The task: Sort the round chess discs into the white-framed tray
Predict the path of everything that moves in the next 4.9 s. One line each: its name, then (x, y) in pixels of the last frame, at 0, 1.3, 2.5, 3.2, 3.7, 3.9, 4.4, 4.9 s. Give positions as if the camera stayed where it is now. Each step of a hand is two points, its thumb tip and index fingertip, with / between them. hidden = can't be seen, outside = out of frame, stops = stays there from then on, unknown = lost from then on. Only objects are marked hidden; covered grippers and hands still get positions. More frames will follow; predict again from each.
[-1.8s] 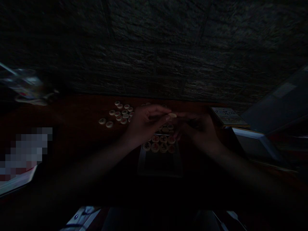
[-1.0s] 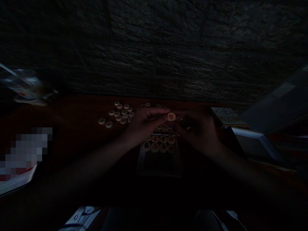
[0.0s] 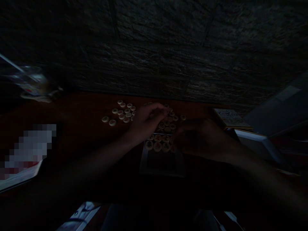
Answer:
round wooden chess disc with red character: (174, 139) (182, 133) stops
left hand: (168, 111)/(170, 113) (145, 91)/(149, 93) (135, 100)/(139, 101) (135, 101)/(139, 102) (137, 101)/(140, 103) (137, 102)/(141, 104) (148, 109)/(150, 112) (169, 117)/(169, 115)
right hand: (177, 146)/(174, 144) (182, 123)/(181, 128) (186, 114)/(185, 121) (189, 108)/(184, 116) (196, 109)/(189, 109) (191, 112)/(187, 110) (182, 117)/(181, 119) (173, 117)/(171, 112)

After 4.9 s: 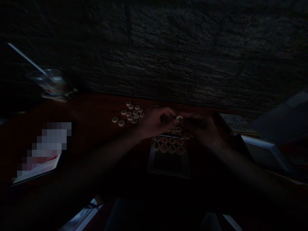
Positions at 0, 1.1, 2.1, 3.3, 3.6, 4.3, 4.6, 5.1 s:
left hand: (175, 121)/(176, 118) (179, 123)/(181, 118) (183, 127)/(185, 118) (186, 132)/(187, 122) (185, 129)/(185, 118) (182, 123)/(186, 119) (185, 131)/(186, 123) (183, 123)/(184, 120)
right hand: (179, 121)/(178, 116) (180, 122)/(180, 119) (180, 120)/(180, 123) (179, 122)/(182, 127) (181, 119)/(180, 124) (177, 125)/(181, 124) (181, 120)/(182, 126) (179, 124)/(178, 124)

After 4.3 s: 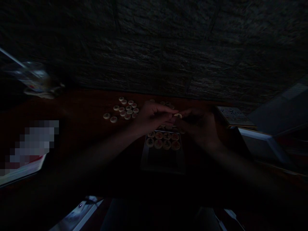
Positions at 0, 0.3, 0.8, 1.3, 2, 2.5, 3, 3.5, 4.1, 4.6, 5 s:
left hand: (177, 117)/(181, 113) (180, 125)/(182, 117) (179, 117)/(179, 113) (179, 125)/(181, 113) (177, 119)/(178, 112) (177, 120)/(177, 113) (178, 121)/(178, 112) (178, 115)/(177, 113) (181, 126)/(179, 118) (178, 120)/(178, 113) (178, 119)/(179, 115)
right hand: (172, 119)/(177, 118) (176, 114)/(177, 120) (173, 118)/(173, 118) (174, 116)/(176, 116) (176, 115)/(176, 112) (175, 116)/(173, 110) (176, 116)/(177, 112) (176, 114)/(174, 114) (174, 116)/(177, 118) (176, 117)/(177, 112) (175, 117)/(176, 115)

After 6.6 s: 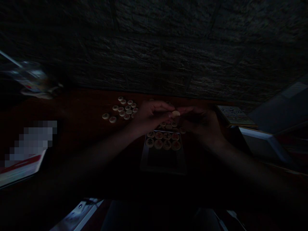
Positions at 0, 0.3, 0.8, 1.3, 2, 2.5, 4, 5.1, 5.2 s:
round wooden chess disc with dark character: (176, 114) (177, 116) (176, 116) (178, 118) (170, 127) (151, 149) hidden (150, 151) (150, 151)
left hand: (176, 115)/(176, 111) (179, 119)/(177, 114) (177, 117)/(177, 112) (180, 117)/(180, 115) (166, 101)/(167, 104) (155, 109)/(158, 114) (151, 108)/(154, 111) unknown
right hand: (175, 119)/(177, 112) (175, 117)/(177, 114) (177, 116)/(177, 113) (176, 121)/(173, 114) (169, 134)/(170, 127) (155, 154)/(154, 154) (157, 156)/(148, 160) (178, 119)/(172, 120) (182, 116)/(175, 119)

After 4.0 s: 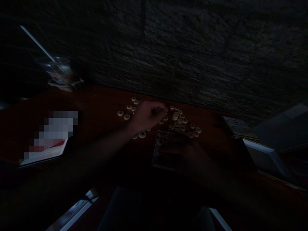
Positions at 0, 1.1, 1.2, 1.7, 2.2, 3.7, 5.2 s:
round wooden chess disc with dark character: (166, 118) (166, 118) (166, 118) (166, 118) hidden (146, 95) (183, 121)
right hand: (166, 156)/(158, 157) (189, 124)/(183, 124) (193, 122)/(186, 123) (197, 118)/(189, 121) (192, 120)/(186, 123) (192, 121)/(187, 125) (184, 120)/(179, 120)

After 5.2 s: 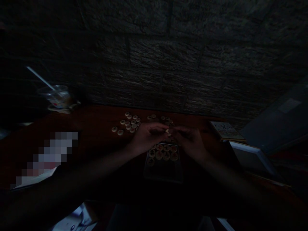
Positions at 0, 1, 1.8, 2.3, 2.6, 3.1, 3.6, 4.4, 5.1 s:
right hand: (169, 131)/(166, 130) (168, 135)/(168, 131) (168, 135)/(168, 131) (168, 135)/(168, 131) (168, 135)/(169, 132) (168, 137)/(169, 130) (169, 132)/(170, 134) (169, 132)/(167, 130) (166, 139)/(167, 131)

